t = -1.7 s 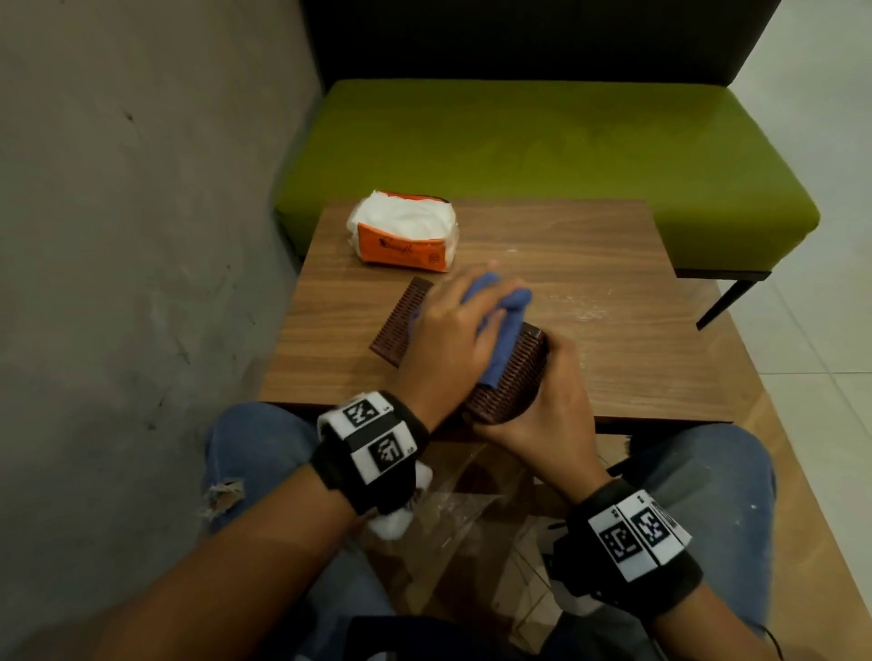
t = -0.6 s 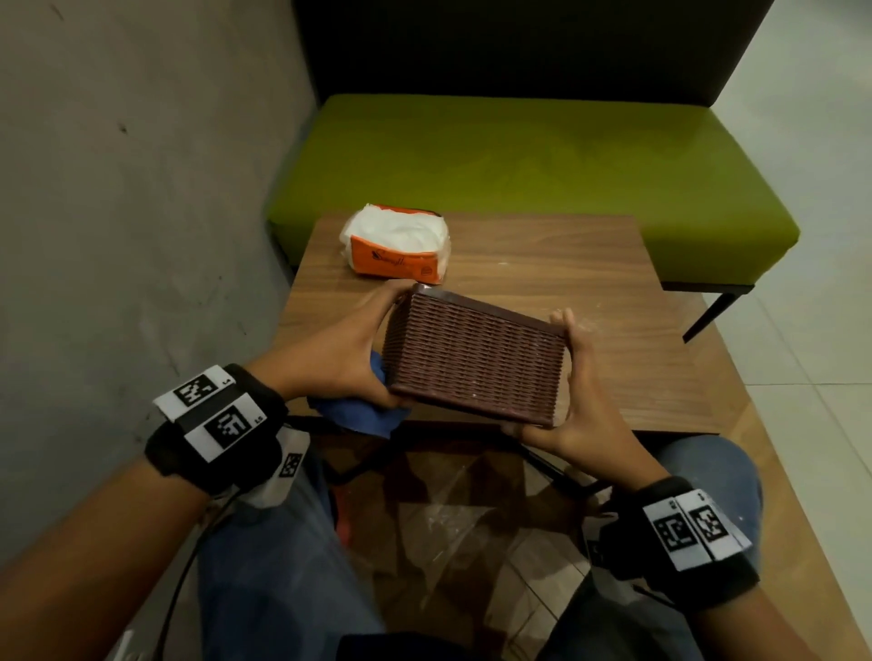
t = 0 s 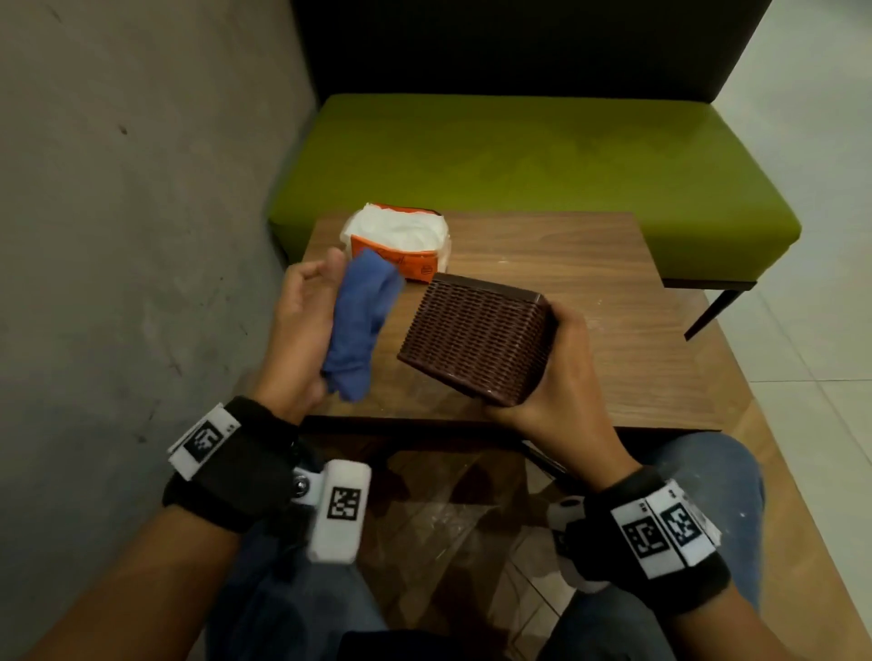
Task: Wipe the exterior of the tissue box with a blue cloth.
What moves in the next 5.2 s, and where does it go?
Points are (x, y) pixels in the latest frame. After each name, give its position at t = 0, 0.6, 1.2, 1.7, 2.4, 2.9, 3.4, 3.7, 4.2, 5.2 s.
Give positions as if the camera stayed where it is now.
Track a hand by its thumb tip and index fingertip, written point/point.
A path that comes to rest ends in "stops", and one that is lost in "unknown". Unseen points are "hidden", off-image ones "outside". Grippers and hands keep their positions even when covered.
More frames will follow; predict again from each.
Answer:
brown woven tissue box: (477, 338) (474, 339) (472, 356) (480, 343) (480, 340) (468, 338) (498, 334) (484, 342) (471, 334) (446, 324)
blue cloth: (360, 322) (484, 358) (453, 285) (458, 338) (434, 293) (531, 376) (381, 370) (394, 362) (431, 331) (519, 332)
left hand: (344, 257)/(349, 263) (504, 397)/(510, 335) (472, 291)/(464, 259) (476, 351)/(469, 313) (449, 293)/(441, 268) (540, 403)/(549, 353) (410, 394)/(404, 317) (428, 400)/(438, 288) (475, 375)/(491, 266) (525, 362)/(532, 318)
right hand: (474, 397)/(534, 301) (464, 397)/(536, 308) (456, 404)/(516, 318) (463, 405)/(533, 319) (468, 393)/(527, 309) (471, 394)/(518, 318) (507, 405)/(551, 292) (493, 411)/(534, 287) (452, 383)/(538, 262) (465, 373)/(515, 302)

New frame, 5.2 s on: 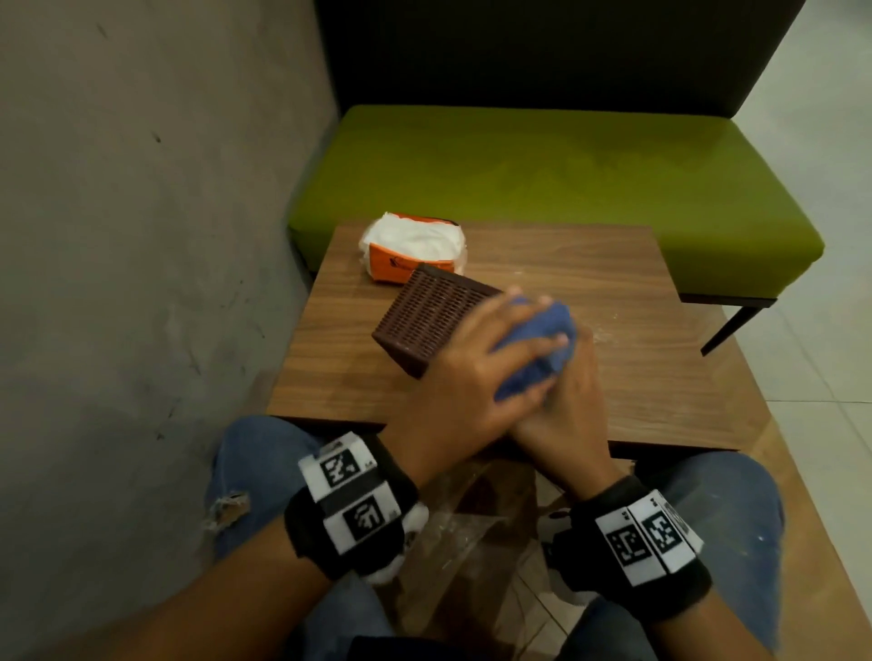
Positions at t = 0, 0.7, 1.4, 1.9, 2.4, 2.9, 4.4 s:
brown woven tissue box: (463, 334) (486, 346) (474, 325) (481, 362) (515, 348) (498, 355) (499, 363)
blue cloth: (537, 345) (500, 355) (552, 346) (509, 340) (376, 356) (357, 410) (459, 336)
left hand: (542, 375)/(550, 332) (504, 380)/(514, 342) (544, 374)/(564, 332) (508, 369)/(523, 334) (376, 317)/(381, 341) (431, 409)/(444, 285) (482, 358)/(473, 317)
right hand: (482, 384)/(532, 314) (487, 404)/(562, 322) (496, 380)/(548, 315) (488, 420)/(552, 333) (528, 421)/(585, 328) (534, 430)/(571, 314) (470, 412)/(536, 322)

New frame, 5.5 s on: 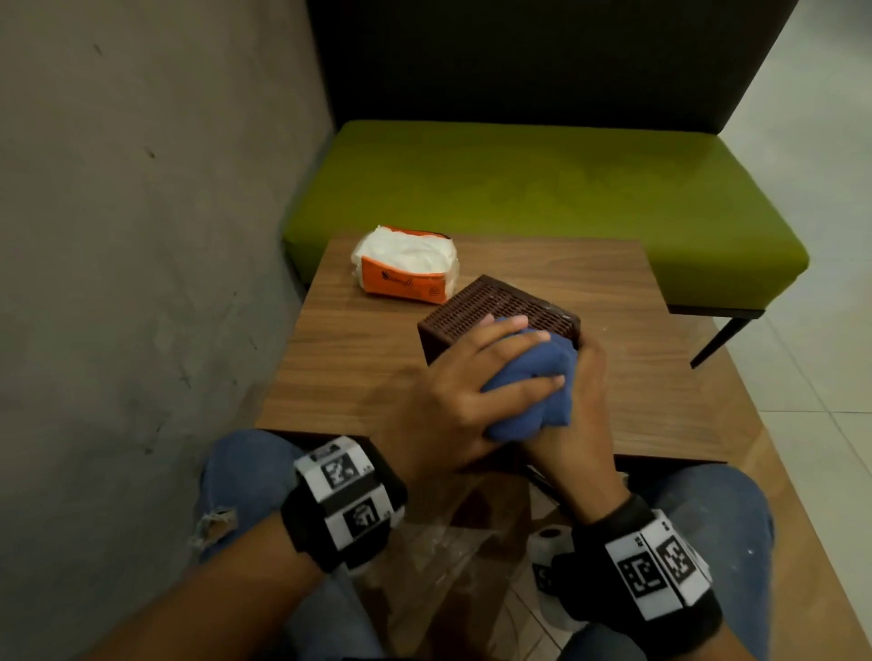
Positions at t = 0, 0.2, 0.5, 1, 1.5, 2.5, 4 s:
brown woven tissue box: (497, 346) (499, 341) (504, 395) (490, 337) (515, 311) (520, 319) (543, 325)
blue cloth: (534, 383) (536, 354) (432, 329) (411, 359) (443, 382) (509, 369) (526, 400)
left hand: (534, 403)/(549, 372) (539, 389)/(552, 340) (446, 296)/(460, 310) (441, 346)/(451, 333) (489, 379)/(465, 339) (511, 406)/(510, 361) (531, 423)/(534, 389)

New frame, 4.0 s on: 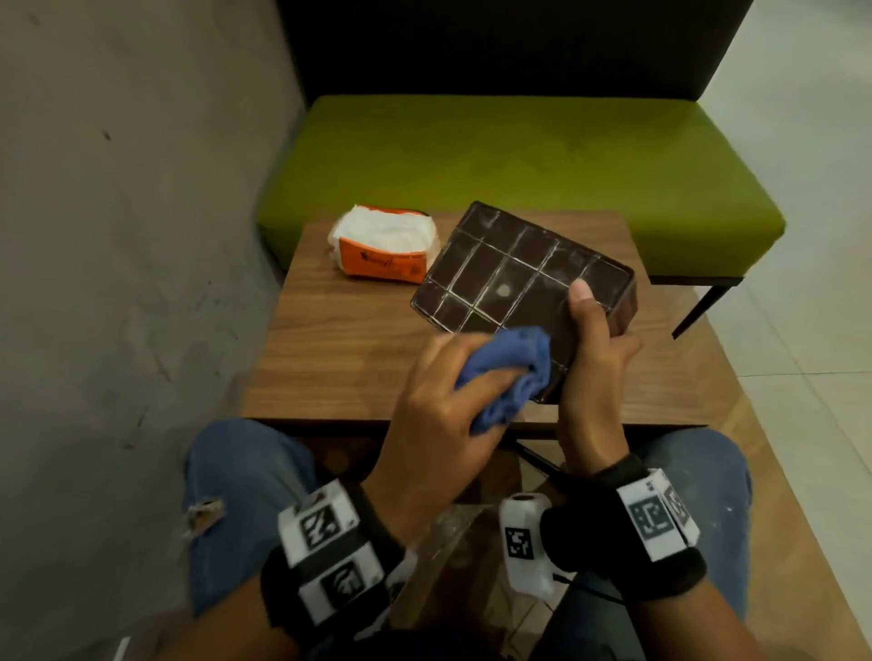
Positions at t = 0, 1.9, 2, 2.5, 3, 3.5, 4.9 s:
brown woven tissue box: (523, 297) (488, 303) (488, 306) (501, 281) (500, 299) (495, 301) (512, 320)
blue cloth: (508, 373) (418, 427) (413, 431) (502, 342) (466, 365) (481, 326) (461, 341)
left hand: (513, 396)/(516, 362) (434, 342)/(433, 366) (407, 346)/(453, 388) (527, 361)/(529, 309) (479, 374)/(490, 327) (497, 331)/(503, 302) (488, 342)/(467, 309)
right hand: (574, 286)/(587, 303) (542, 302)/(543, 301) (539, 302)/(536, 299) (531, 271)/(552, 293) (522, 303)/(566, 321) (527, 302)/(576, 316) (520, 303)/(580, 317)

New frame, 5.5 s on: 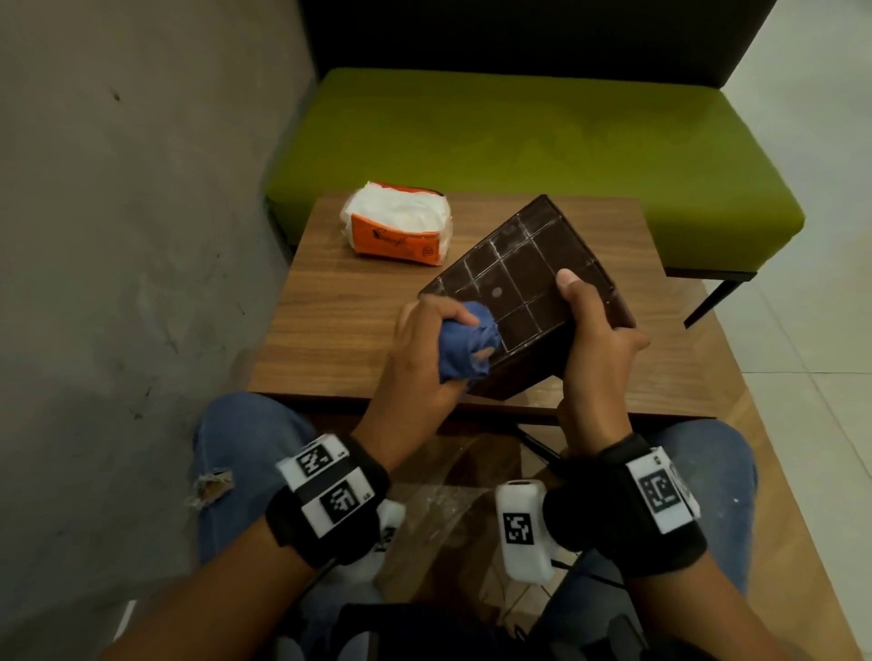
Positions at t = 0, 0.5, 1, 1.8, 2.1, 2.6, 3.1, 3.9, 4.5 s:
brown woven tissue box: (525, 296) (513, 301) (529, 290) (504, 327) (492, 285) (502, 265) (510, 303) (501, 309) (504, 306)
blue cloth: (467, 342) (464, 352) (443, 353) (371, 437) (405, 424) (449, 429) (397, 307) (430, 304) (445, 312)
left hand: (489, 360)/(474, 321) (489, 366)/(471, 331) (469, 354)/(454, 331) (419, 343)/(432, 366) (427, 337)/(453, 363) (464, 341)/(485, 352) (321, 241)/(349, 253) (444, 314)/(455, 287) (467, 326)/(474, 294)
right hand: (562, 275)/(607, 301) (544, 283)/(593, 313) (566, 280)/(611, 305) (563, 261)/(539, 274) (528, 309)/(527, 292) (539, 312)/(548, 298) (550, 322)/(557, 327) (540, 316)/(556, 323) (555, 313)/(564, 318)

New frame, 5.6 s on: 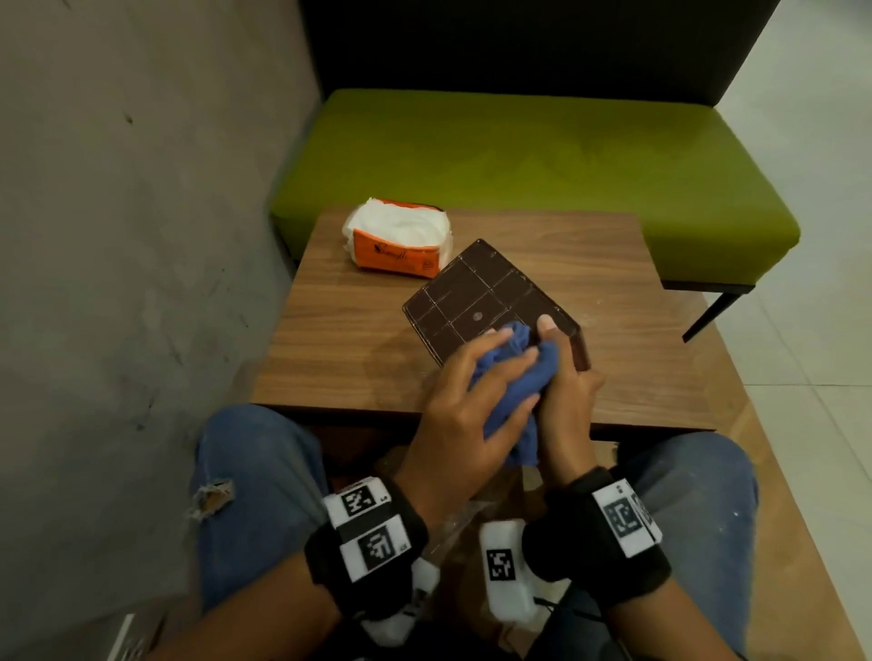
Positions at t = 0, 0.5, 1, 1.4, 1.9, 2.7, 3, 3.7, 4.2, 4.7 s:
brown woven tissue box: (490, 323) (481, 378) (492, 371) (505, 338) (512, 336) (491, 351) (506, 336) (554, 318) stops
blue cloth: (516, 386) (411, 310) (416, 280) (407, 339) (452, 322) (431, 297) (487, 362) (384, 395) (404, 365) (393, 368)
left hand: (527, 394)/(527, 347) (414, 278)/(417, 276) (427, 262)/(423, 262) (411, 320)/(401, 318) (461, 325)/(454, 299) (438, 286)/(427, 271) (512, 371)/(518, 330) (367, 329)/(387, 339) (428, 369)/(404, 337) (342, 357)/(356, 356)
right hand: (534, 319)/(544, 347) (520, 375)/(553, 354) (531, 363)/(572, 333) (556, 324)/(559, 336) (556, 328)/(542, 357) (508, 366)/(557, 363) (537, 337)/(566, 353) (608, 288)/(590, 312) (369, 333)/(393, 351) (405, 322)/(415, 323)

